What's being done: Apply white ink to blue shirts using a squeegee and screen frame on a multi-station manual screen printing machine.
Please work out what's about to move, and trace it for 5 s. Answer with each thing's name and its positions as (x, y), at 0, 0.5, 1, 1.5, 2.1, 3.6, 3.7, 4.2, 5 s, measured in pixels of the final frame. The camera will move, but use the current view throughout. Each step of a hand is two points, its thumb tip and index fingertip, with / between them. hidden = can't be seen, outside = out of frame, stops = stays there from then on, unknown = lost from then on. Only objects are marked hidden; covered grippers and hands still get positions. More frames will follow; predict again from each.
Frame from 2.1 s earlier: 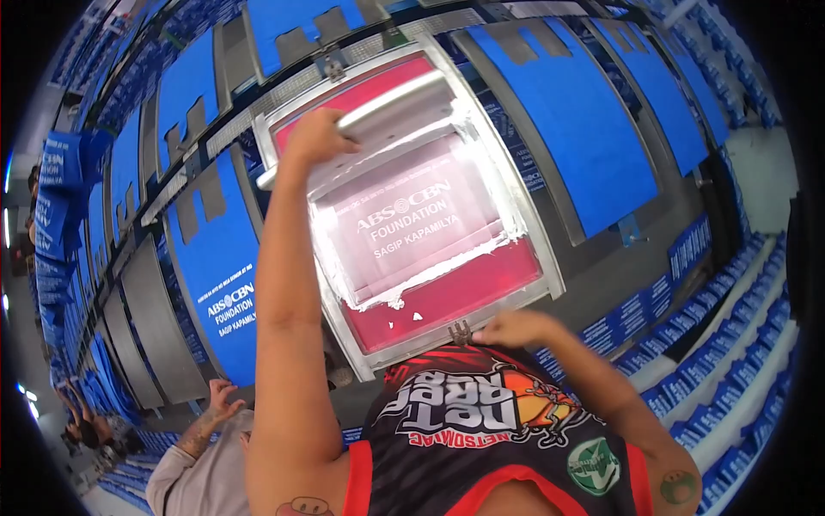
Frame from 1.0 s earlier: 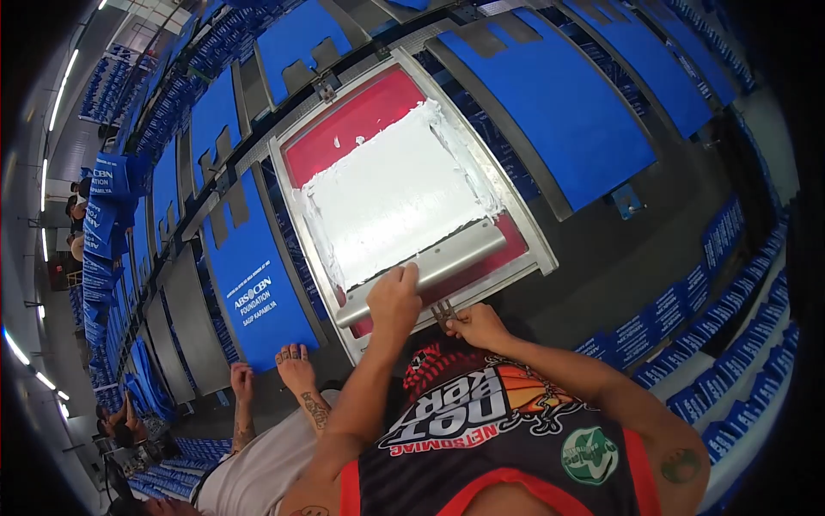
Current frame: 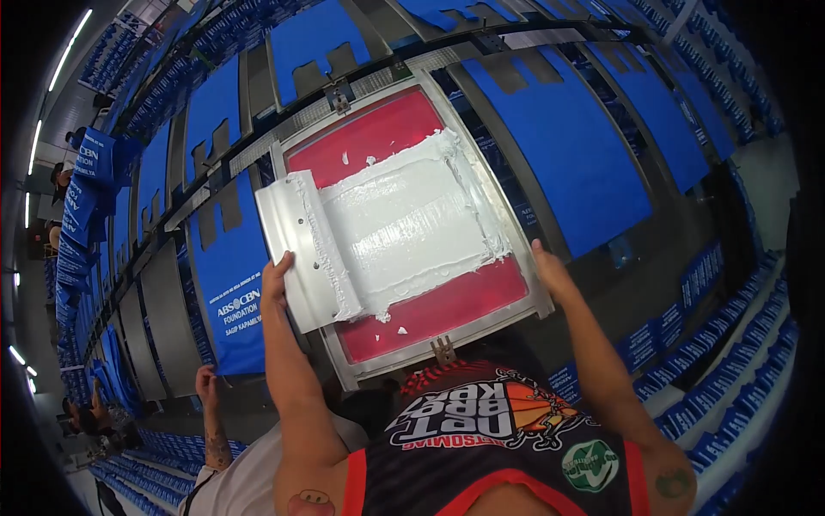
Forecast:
metal squeegee: (304, 252) (410, 191) (477, 162) (517, 122) (553, 98) (563, 147) (558, 140) (591, 210) (583, 192)
aluminum screen frame with red mesh: (402, 226) (515, 181) (560, 163) (572, 157) (560, 165) (547, 164) (544, 168) (557, 158) (557, 158)
left hand: (290, 252)/(294, 251) (402, 198)/(396, 195) (474, 158)/(464, 160) (522, 136)/(505, 125) (548, 107)/(543, 92) (551, 141)/(557, 134) (548, 142)/(555, 133) (578, 218)/(584, 199) (533, 211)/(529, 205)
right hand: (532, 244)/(534, 251) (617, 224)/(607, 235) (644, 185)/(635, 199) (638, 225)/(635, 231) (605, 275)/(602, 280) (603, 276)/(602, 282) (603, 276)/(602, 283) (639, 257)/(628, 244) (620, 173)/(616, 168)

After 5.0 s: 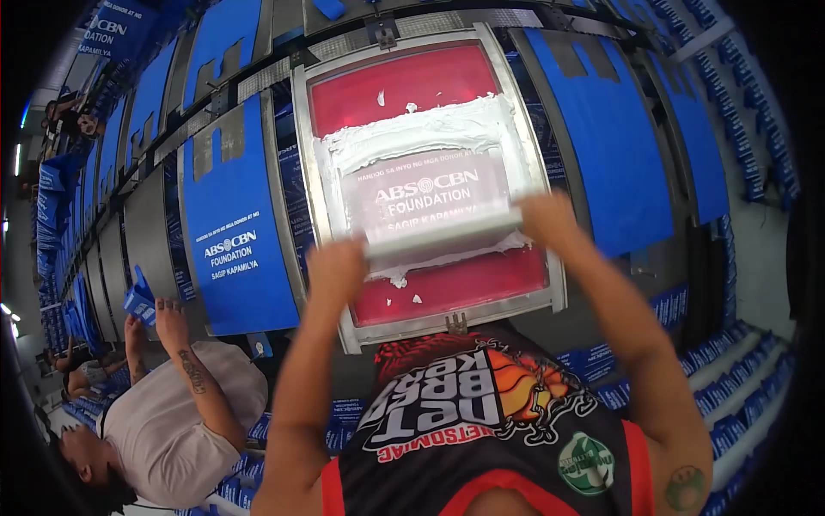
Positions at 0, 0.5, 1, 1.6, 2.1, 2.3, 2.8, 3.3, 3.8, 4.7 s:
metal squeegee: (441, 237) (444, 254) (426, 120) (411, 114) (439, 242) (439, 247) (434, 201) (318, 201) (470, 143) (588, 113)
aluminum screen frame with red mesh: (423, 187) (423, 187) (423, 187) (427, 188) (437, 180) (435, 177) (434, 176) (424, 182) (577, 157) (616, 152)
left hand: (360, 253)/(358, 245) (363, 264)/(362, 257) (390, 142)/(383, 116) (401, 123)/(398, 102) (415, 247)/(424, 233) (419, 261)/(427, 243) (419, 208)/(422, 188) (302, 204)/(305, 203) (455, 145)/(447, 141) (586, 129)/(571, 107)
right hand: (518, 217)/(515, 208) (522, 220)/(512, 211) (485, 115)/(489, 90) (453, 333)/(455, 337) (454, 331)/(454, 335) (453, 330)/(455, 334) (462, 332)/(474, 334) (559, 228)/(548, 237) (651, 222)/(635, 230) (653, 250)/(647, 249)

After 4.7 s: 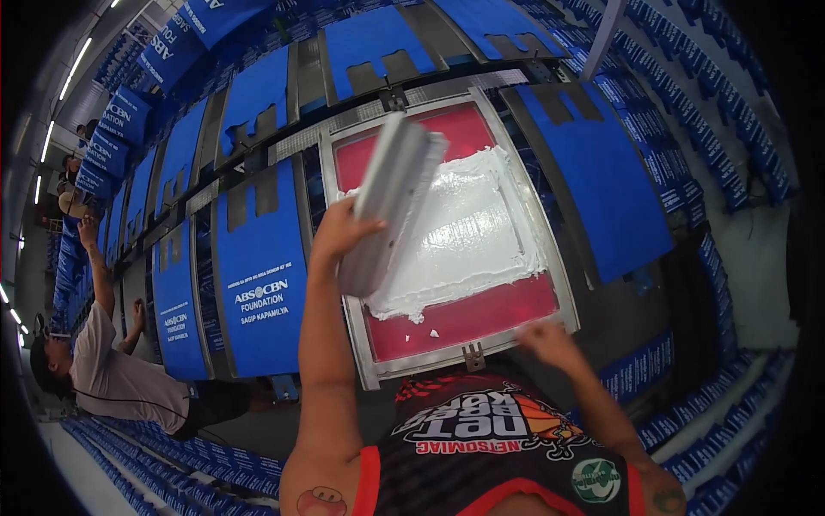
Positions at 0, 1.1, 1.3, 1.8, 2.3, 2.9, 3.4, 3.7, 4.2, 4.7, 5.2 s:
metal squeegee: (391, 206) (452, 291) (455, 290) (446, 285) (448, 288) (459, 295) (449, 267) (431, 204) (428, 205) (423, 159) (426, 162)
aluminum screen frame with red mesh: (438, 236) (442, 235) (439, 233) (438, 235) (438, 238) (438, 239) (438, 239) (438, 239) (438, 239) (438, 239) (457, 252)
left hand: (382, 225)/(374, 206) (431, 305)/(442, 285) (433, 305)/(443, 286) (425, 301)/(434, 279) (428, 302)/(436, 281) (409, 321)/(406, 306) (386, 287)/(380, 275) (379, 225)/(372, 216) (378, 228)/(368, 212) (419, 174)/(412, 155) (421, 173)/(413, 156)
right hand: (519, 333)/(523, 331) (478, 365)/(478, 369) (474, 365)/(476, 368) (473, 364)/(476, 368) (473, 364)/(474, 369) (523, 279)/(523, 275) (519, 241)/(512, 238) (496, 182)/(493, 180) (492, 185)/(485, 177) (489, 358)/(504, 370) (480, 372)/(475, 376)

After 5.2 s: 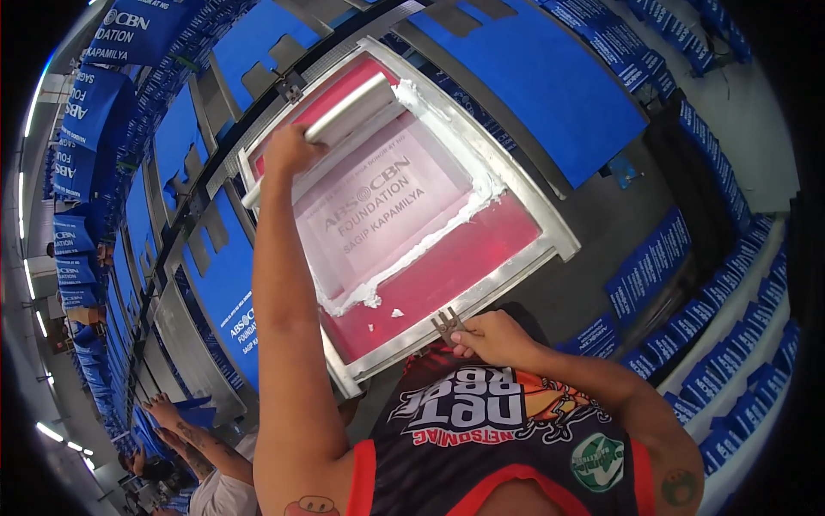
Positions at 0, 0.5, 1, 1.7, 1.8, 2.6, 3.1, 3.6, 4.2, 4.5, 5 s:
metal squeegee: (329, 137) (343, 169) (365, 205) (293, 243) (302, 243) (446, 110) (463, 86) (537, 86) (578, 115) (537, 92) (525, 77)
aluminum screen frame with red mesh: (392, 214) (382, 206) (386, 202) (381, 197) (385, 194) (530, 90) (538, 83) (526, 97) (530, 86) stops
left hand: (327, 150)/(314, 137) (345, 182)/(336, 164) (365, 217)/(358, 199) (283, 240)/(285, 236) (285, 251)/(289, 247) (436, 103)/(429, 108) (474, 88)/(455, 84) (527, 96)/(531, 82) (554, 142)/(546, 131) (487, 121)/(487, 120) (483, 113)/(481, 110)
right hand: (458, 335)/(457, 338) (457, 322)/(459, 326) (457, 320)/(458, 325) (518, 191)/(528, 187) (516, 189)/(521, 196) (628, 102)/(625, 117) (633, 117)/(631, 118) (613, 199)/(612, 205) (610, 98)/(606, 85) (573, 63)/(573, 67) (567, 55)/(567, 56)

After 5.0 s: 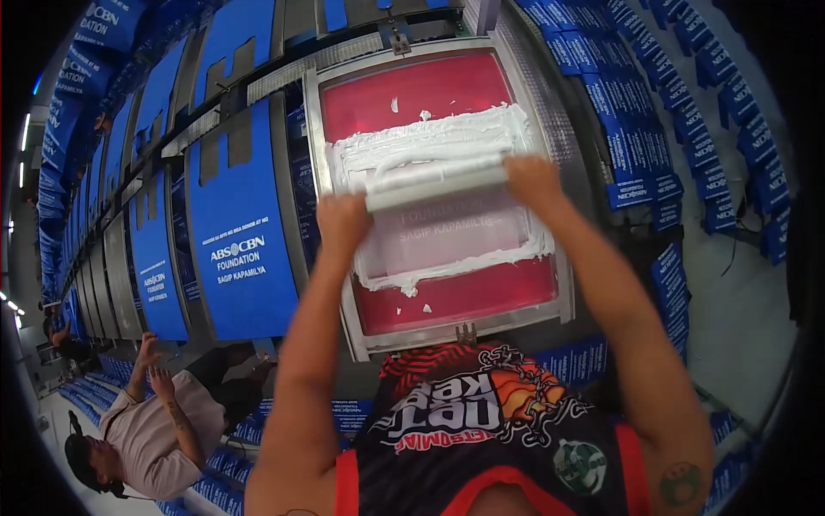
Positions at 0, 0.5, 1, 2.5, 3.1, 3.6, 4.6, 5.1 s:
metal squeegee: (434, 186) (434, 173) (452, 268) (419, 102) (457, 265) (424, 161) (376, 199) (593, 141)
aluminum screen frame with red mesh: (433, 199) (433, 199) (433, 199) (447, 222) (440, 193) (428, 195) (479, 199) (632, 155)
left hand: (363, 211)/(363, 207) (363, 198)/(361, 192) (377, 281)/(371, 267) (410, 118)/(404, 94) (434, 267)/(443, 256) (416, 170)/(422, 159) (363, 205)/(359, 196) (585, 141)/(570, 135)
right hand: (513, 175)/(514, 174) (511, 161)/(511, 158) (529, 247)/(524, 240) (468, 360)/(463, 360) (456, 336)/(457, 343) (458, 340)/(458, 340) (599, 264)/(587, 276) (701, 225)/(689, 240)

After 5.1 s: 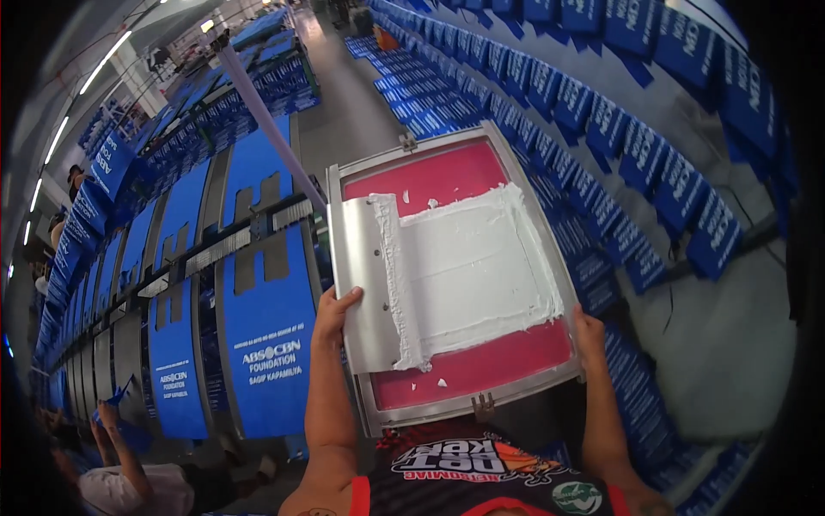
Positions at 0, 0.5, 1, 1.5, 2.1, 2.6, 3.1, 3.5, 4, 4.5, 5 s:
metal squeegee: (379, 284) (372, 152) (302, 104) (248, 130) (267, 126) (289, 124) (289, 135) (294, 135) (281, 125) (278, 115) (272, 102)
aluminum screen frame with red mesh: (451, 273) (431, 138) (342, 81) (260, 102) (250, 133) (270, 147) (268, 158) (264, 149) stops
left hand: (358, 289)/(357, 286) (364, 154)/(361, 158) (296, 108)/(293, 114) (247, 133)/(242, 141) (271, 121)/(270, 132) (290, 118)/(293, 129) (293, 126)/(297, 138) (298, 125)/(303, 137) (285, 115)/(288, 127) (281, 106)/(282, 118) (272, 91)/(273, 106)
right hand: (576, 305)/(571, 327) (537, 147)/(545, 169) (416, 59)/(425, 71) (302, 60)/(314, 66) (250, 91)/(257, 96) (242, 116)/(249, 121) (240, 127)/(246, 134) (244, 107)/(243, 115) (273, 80)/(275, 85) (273, 23)/(273, 23) (258, 11)/(259, 14)

